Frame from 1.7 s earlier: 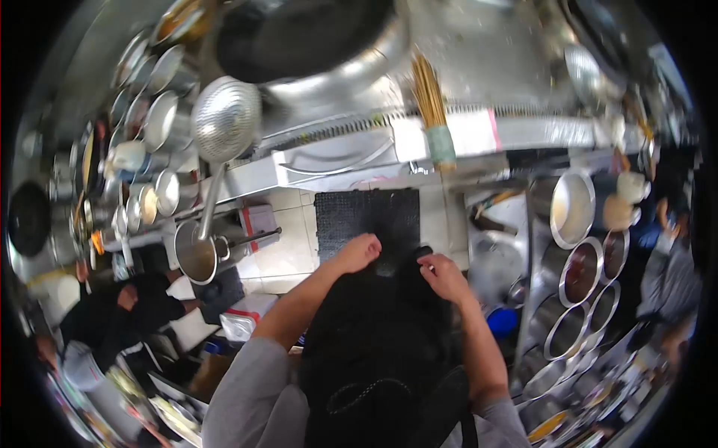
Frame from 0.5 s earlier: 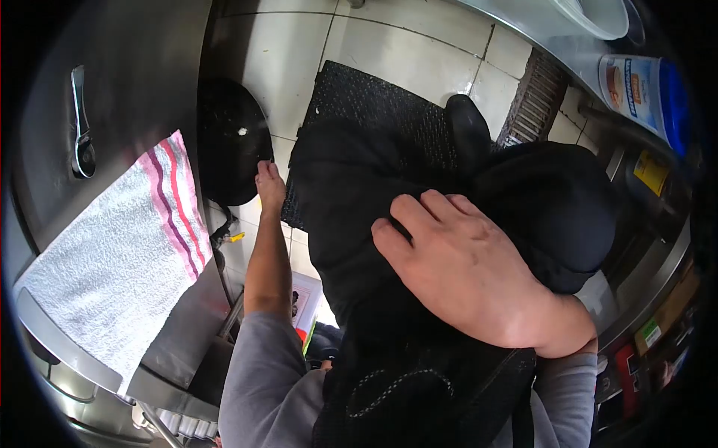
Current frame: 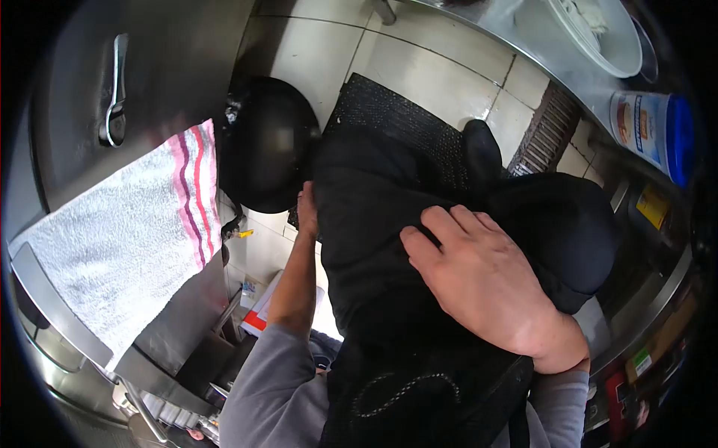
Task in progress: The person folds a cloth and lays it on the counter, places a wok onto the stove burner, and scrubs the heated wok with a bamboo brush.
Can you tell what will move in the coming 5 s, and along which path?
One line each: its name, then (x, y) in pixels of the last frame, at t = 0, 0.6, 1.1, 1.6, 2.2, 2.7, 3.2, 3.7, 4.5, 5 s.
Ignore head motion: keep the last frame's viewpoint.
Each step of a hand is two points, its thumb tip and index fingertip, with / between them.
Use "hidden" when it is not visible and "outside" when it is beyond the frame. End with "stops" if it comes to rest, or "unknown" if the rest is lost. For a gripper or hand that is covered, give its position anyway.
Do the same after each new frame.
dull black wok: (28, 229) (28, 229) (28, 229) (28, 229) (28, 229) (24, 229) hidden hidden outside (290, 381)
oily black wok with food residue: (269, 146) (258, 156) (248, 205) stops
left hand: (313, 189)/(317, 186) (305, 223)/(301, 221) (301, 210)/(302, 212) (271, 244)/(245, 232) unknown
right hand: (437, 266)/(428, 245) (417, 234)/(408, 214) (401, 226)/(391, 207) (382, 199)/(383, 178) unknown

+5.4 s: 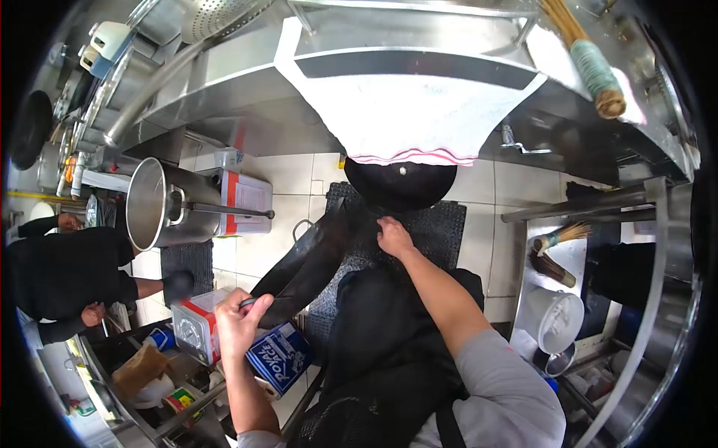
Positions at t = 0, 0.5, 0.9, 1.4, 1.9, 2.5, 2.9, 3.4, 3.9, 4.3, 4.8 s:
dull black wok: (303, 267) (318, 271) (340, 253) (390, 219) (419, 177) (419, 154) (418, 148) (420, 145) (417, 165) stops
oily black wok with food residue: (401, 183) (410, 183) (430, 198) (462, 223) (465, 230) (473, 243) (482, 250) (482, 254) (473, 244) (483, 269) (521, 315)
left hand: (269, 297)/(252, 309) (281, 292)/(264, 303) (318, 268)/(295, 272) (386, 231)/(362, 230) (429, 186)/(410, 183) (444, 176)/(432, 174) (447, 169)/(440, 163) (435, 168)/(429, 162) (411, 200)/(414, 193) (351, 250)/(350, 247) (284, 285)/(285, 283)
right hand: (380, 232)/(379, 220) (395, 230)/(401, 218) (439, 251)/(442, 247) (454, 277)/(455, 276) (448, 290)/(457, 295) (442, 298)/(446, 306) (448, 299)/(456, 299) (466, 300)/(472, 301) (465, 291)/(465, 285) (474, 327)/(479, 321) (511, 389)/(514, 389)

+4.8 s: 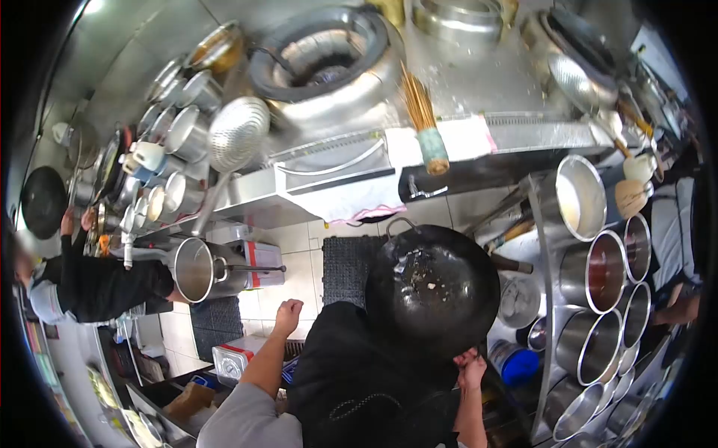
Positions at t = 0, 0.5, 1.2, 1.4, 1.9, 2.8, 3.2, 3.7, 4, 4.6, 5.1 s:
oily black wok with food residue: (432, 291) (436, 339) (407, 206) (338, 83) (286, 43) (293, 29) (294, 23) (273, 45) stops
left hand: (300, 303)/(301, 303) (271, 343)/(271, 342) (288, 354)/(288, 354) (285, 340)/(287, 342) (244, 327)/(249, 329) (307, 340)/(313, 341) (294, 338)/(303, 343) (287, 336)/(291, 339) (354, 394)/(357, 391) outside outside
right hand: (467, 351)/(469, 351) (474, 418)/(476, 410) (534, 379)/(527, 347) (483, 211)/(462, 182) (339, 65)/(336, 65) (292, 76)/(299, 88) (289, 87)/(296, 88) (215, 114)/(229, 108) (180, 193)/(189, 171) (233, 355)/(229, 357) outside

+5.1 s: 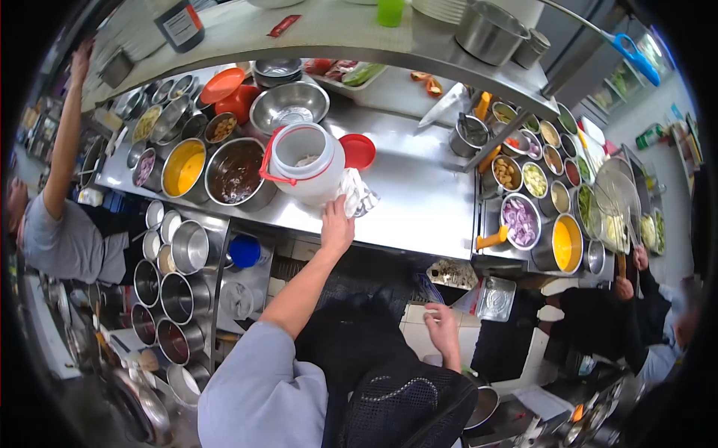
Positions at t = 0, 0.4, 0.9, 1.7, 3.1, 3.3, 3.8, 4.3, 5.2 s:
crumpled stained white rag: (357, 194) (385, 215) (414, 198) (408, 199) stops
damp white cloth with pink stripes: (306, 161) (306, 161) (306, 161) (331, 184) outside outside outside outside (372, 294)
left hand: (353, 218)/(345, 196) (372, 225)/(378, 212) (360, 191)/(363, 160) (321, 192)/(298, 155) outside outside outside outside (374, 291)/(375, 290)
right hand: (428, 314)/(430, 306) (413, 231)/(417, 220) (410, 182)/(421, 174) (321, 181)/(322, 176) outside outside outside outside (370, 426)/(384, 425)

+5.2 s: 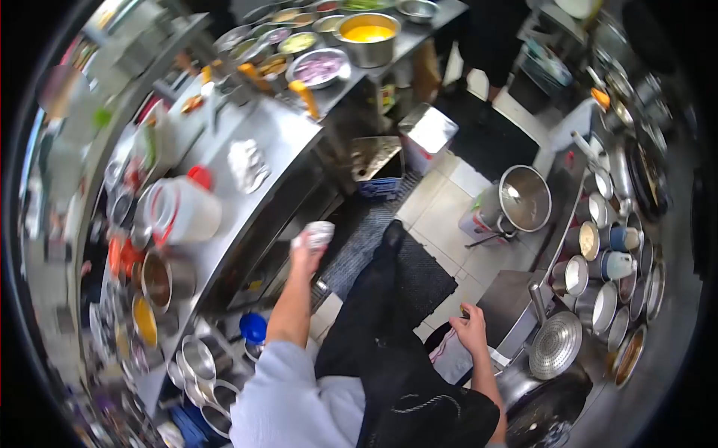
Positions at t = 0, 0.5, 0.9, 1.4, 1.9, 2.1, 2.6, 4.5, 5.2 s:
left hand: (307, 231)/(311, 230) (327, 205)/(328, 209) (459, 151)/(461, 148) (537, 90)/(536, 90) (571, 33)/(570, 33) (566, 10)/(566, 9) (567, 10)/(566, 10) unknown
right hand: (453, 316)/(465, 301) (474, 215)/(481, 213) (526, 139)/(525, 142) (585, 77)/(585, 78) (602, 59)/(603, 59) (597, 62)/(597, 63) (602, 62)/(603, 66) unknown

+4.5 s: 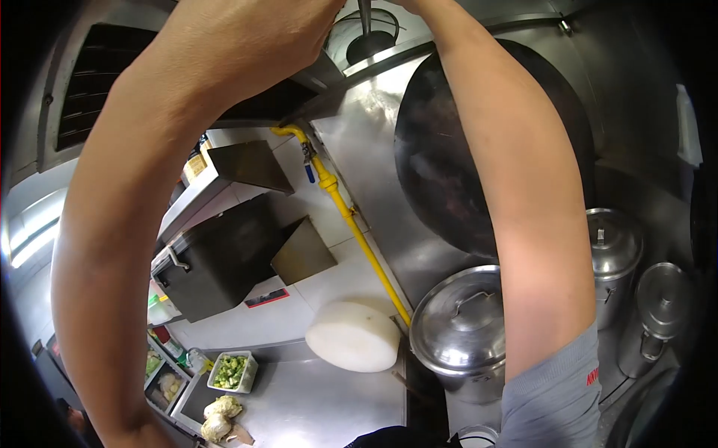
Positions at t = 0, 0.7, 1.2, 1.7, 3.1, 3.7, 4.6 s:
steel ladle with wooden handle: (367, 27) (386, 48) (250, 375) outside hidden hidden hidden
left hand: outside (341, 45)/(334, 35) (354, 281)/(342, 263) outside unknown
right hand: outside (471, 9)/outside (521, 82)/(540, 55) outside unknown

